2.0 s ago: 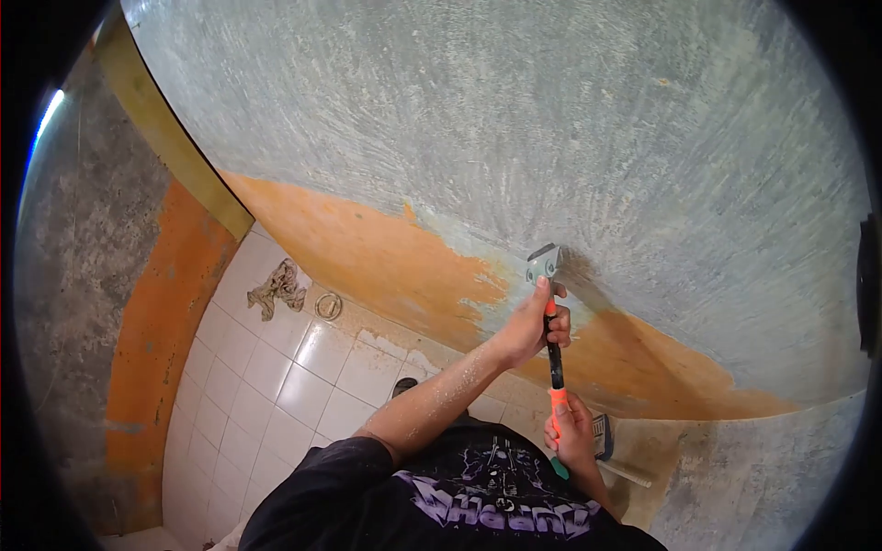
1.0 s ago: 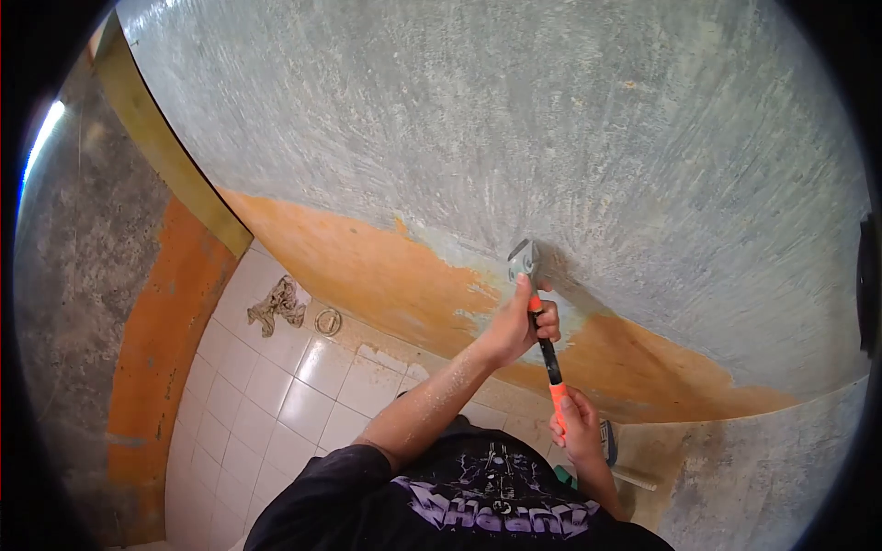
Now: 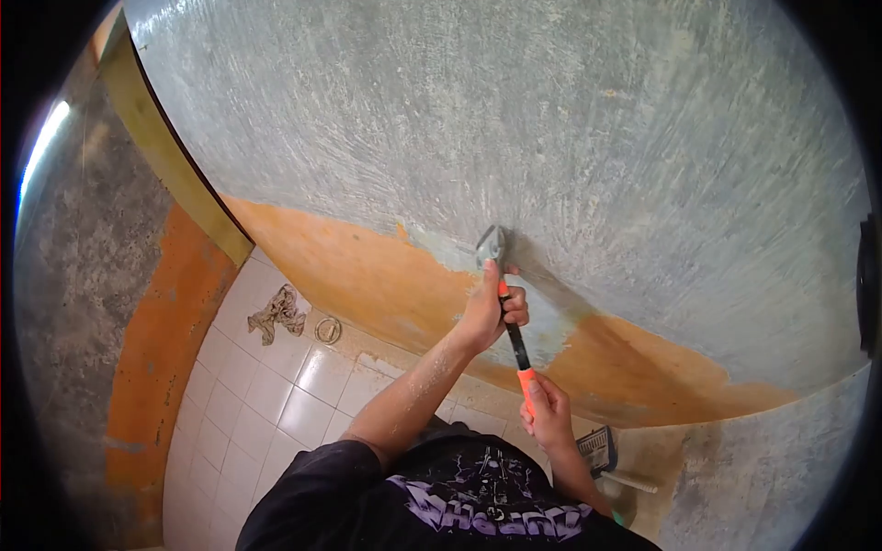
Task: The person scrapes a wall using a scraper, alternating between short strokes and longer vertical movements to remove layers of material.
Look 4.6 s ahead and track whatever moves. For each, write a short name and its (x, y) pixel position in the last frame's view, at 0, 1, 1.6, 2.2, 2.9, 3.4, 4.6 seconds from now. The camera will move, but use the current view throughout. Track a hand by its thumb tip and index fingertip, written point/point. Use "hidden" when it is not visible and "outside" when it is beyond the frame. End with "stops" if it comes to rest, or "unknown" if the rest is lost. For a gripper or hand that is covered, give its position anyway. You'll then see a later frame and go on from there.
long scraper with orange and black handle: (513, 328) (507, 328) (510, 329) (491, 322) (504, 326) (483, 317) (465, 311)
left hand: (486, 258)/(517, 274) (475, 255)/(507, 272) (478, 254)/(511, 274) (452, 251)/(488, 265) (468, 252)/(504, 270) (451, 244)/(487, 262) (428, 239)/(468, 251)
right hand: (532, 385)/(521, 378) (526, 381)/(518, 375) (533, 381)/(526, 376) (517, 372)/(511, 369) (527, 378)/(522, 376) (510, 372)/(506, 369) (490, 367)/(490, 367)

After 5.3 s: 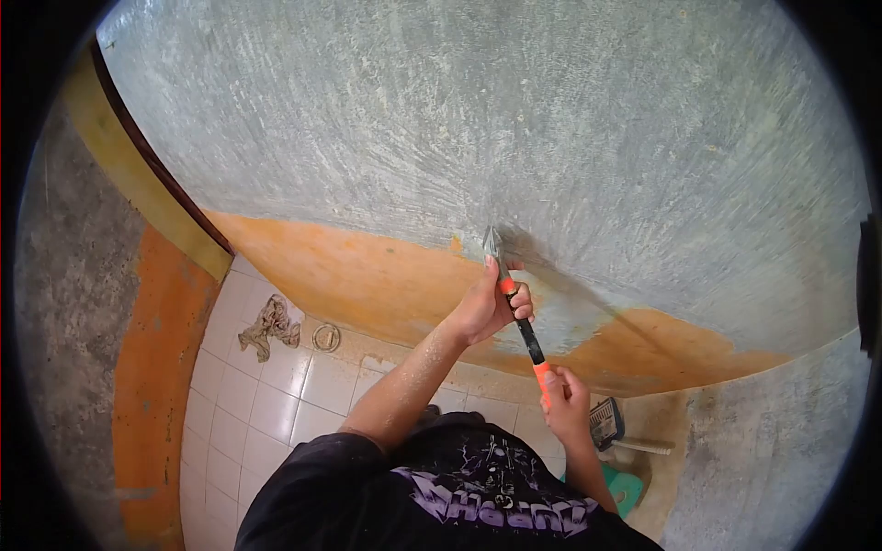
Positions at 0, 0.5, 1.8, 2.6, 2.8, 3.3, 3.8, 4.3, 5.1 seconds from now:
long scraper with orange and black handle: (524, 324) (526, 324) (525, 317) (528, 325) (520, 326) (521, 328) (517, 327) (515, 322) (567, 334)
left hand: (486, 253)/(523, 269) (494, 254)/(529, 270) (483, 248)/(521, 263) (492, 251)/(527, 271) (496, 253)/(527, 273) (498, 254)/(530, 273) (499, 259)/(525, 279) (500, 254)/(522, 274) (541, 270)/(563, 294)
right hand: (550, 374)/(546, 374) (552, 372)/(545, 377) (553, 366)/(552, 368) (549, 376)/(549, 375) (532, 383)/(530, 375) (528, 379)/(530, 368) (526, 381)/(526, 370) (529, 373)/(527, 363) (588, 391)/(582, 378)

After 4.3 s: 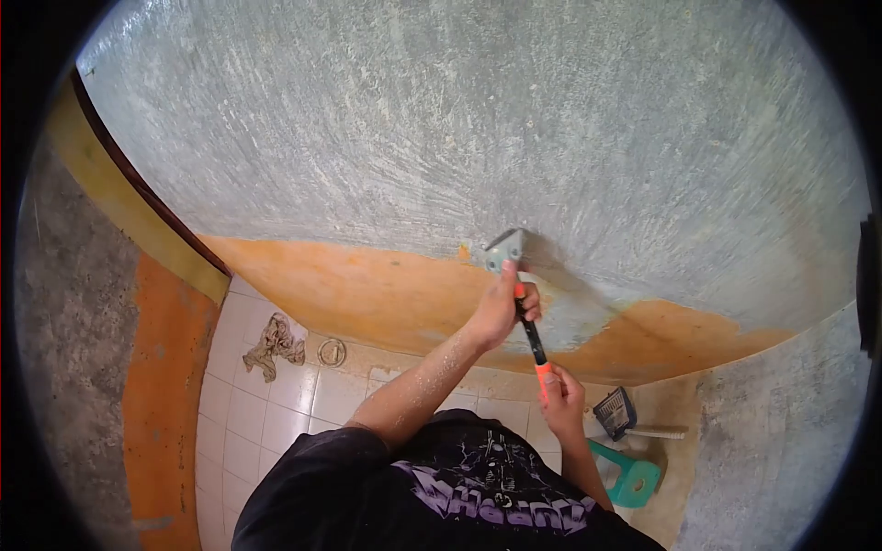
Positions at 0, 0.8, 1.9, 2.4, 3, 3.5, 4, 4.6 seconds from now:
long scraper with orange and black handle: (529, 326) (582, 334) (603, 336) (618, 337) (604, 336) (562, 323) (587, 333) (579, 332)
left hand: (511, 260)/(534, 278) (553, 273)/(576, 294) (571, 283)/(595, 297) (588, 285)/(611, 298) (571, 283)/(597, 295) (513, 272)/(545, 278) (552, 277)/(581, 289) (544, 277)/(571, 287)
right hand: (547, 375)/(543, 365) (606, 387)/(599, 375) (628, 379)/(622, 368) (640, 380)/(634, 368) (627, 378)/(622, 367) (592, 363)/(586, 353) (612, 378)/(607, 369) (602, 378)/(600, 369)

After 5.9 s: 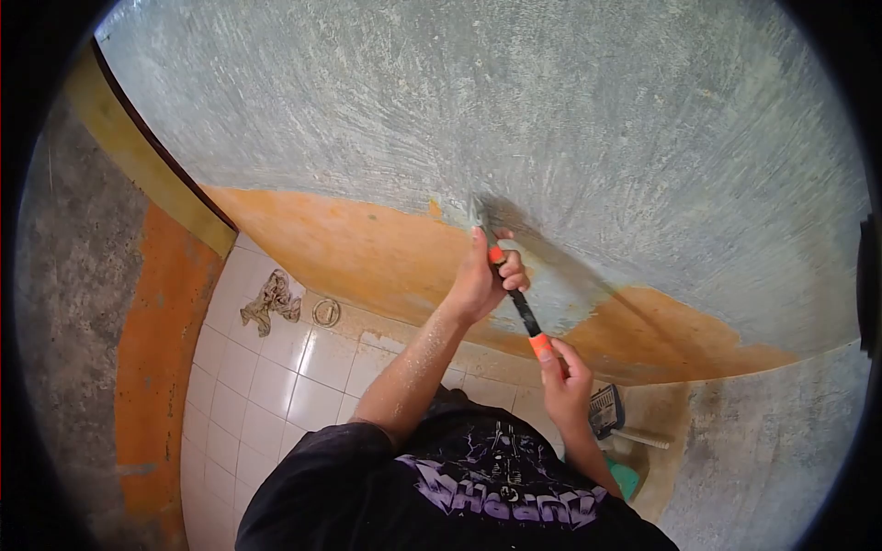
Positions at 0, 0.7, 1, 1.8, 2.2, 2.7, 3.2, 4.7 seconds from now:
long scraper with orange and black handle: (517, 296) (488, 287) (522, 301) (555, 314) (543, 313) (531, 311) stops
left hand: (471, 227)/(513, 236) (440, 218)/(481, 227) (483, 231)/(516, 246) (531, 243)/(557, 261) (513, 241)/(541, 256) (501, 236)/(530, 251) (488, 230)/(522, 244) (495, 235)/(529, 249)
right hand: (544, 353)/(548, 344) (516, 342)/(521, 335) (544, 360)/(546, 348) (575, 367)/(562, 349) (564, 360)/(553, 345) (553, 359)/(543, 347) (556, 351)/(544, 340) (558, 353)/(547, 346)

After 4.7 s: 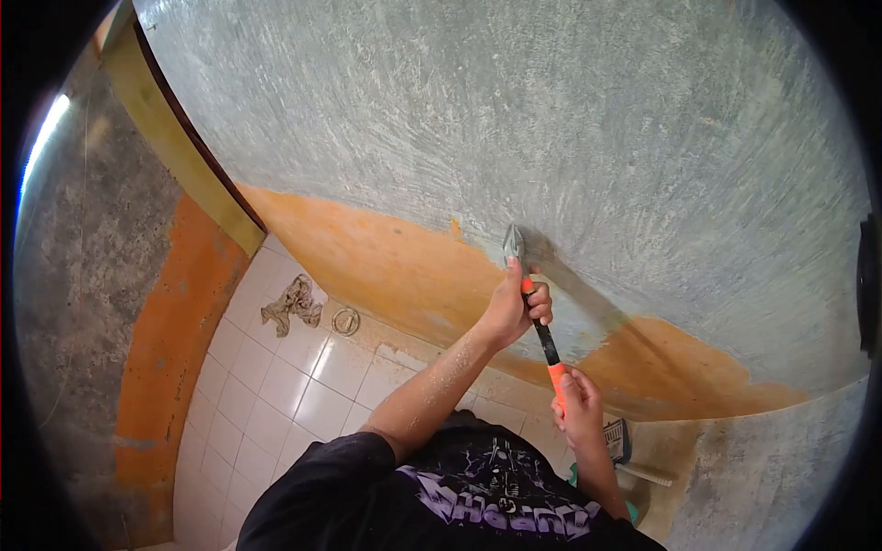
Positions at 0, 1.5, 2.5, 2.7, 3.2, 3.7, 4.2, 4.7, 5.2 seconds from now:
long scraper with orange and black handle: (542, 328) (509, 314) (514, 316) (497, 315) (507, 317) (497, 316) (487, 310) (489, 309) (476, 304)
left hand: (509, 256)/(542, 273) (480, 239)/(511, 259) (483, 239)/(513, 263) (471, 238)/(502, 259) (486, 240)/(514, 263) (480, 236)/(506, 258) (470, 234)/(495, 259) (464, 233)/(490, 256) (449, 229)/(479, 247)
right hand: (561, 375)/(553, 368) (537, 367)/(529, 368) (537, 366)/(532, 370) (516, 368)/(510, 369) (527, 368)/(519, 374) (516, 368)/(511, 370) (497, 367)/(497, 362) (504, 362)/(504, 355) (489, 356)/(488, 348)

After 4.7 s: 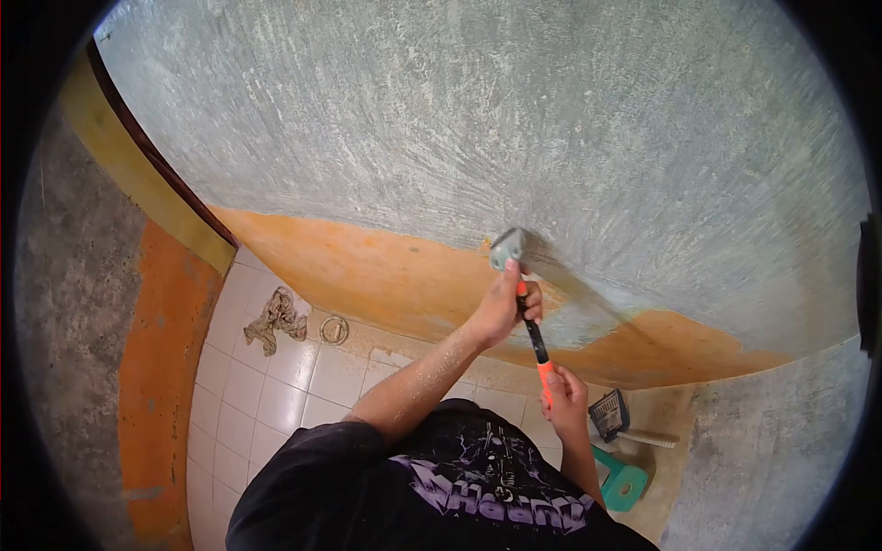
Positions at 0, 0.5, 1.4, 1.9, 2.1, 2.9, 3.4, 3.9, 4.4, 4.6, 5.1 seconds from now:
long scraper with orange and black handle: (532, 326) (519, 323) (519, 329) (512, 329) (505, 335) (508, 326) (503, 330) (506, 328) (506, 330) (518, 325) (515, 327)
left hand: (507, 257)/(530, 276) (491, 253)/(517, 267) (508, 259)/(523, 275) (523, 257)/(533, 276) (517, 269)/(525, 286) (523, 258)/(529, 276) (517, 263)/(523, 280) (517, 259)/(526, 278) (515, 261)/(522, 287) (526, 259)/(534, 283) (528, 259)/(538, 278)
right hand: (549, 373)/(543, 365) (535, 370)/(528, 361) (531, 372)/(519, 366) (509, 366)/(497, 367) (506, 371)/(494, 373) (506, 371)/(489, 371) (506, 370)/(489, 373) (508, 371)/(494, 375) (507, 371)/(495, 374) (522, 369)/(509, 372) (517, 368)/(499, 371)

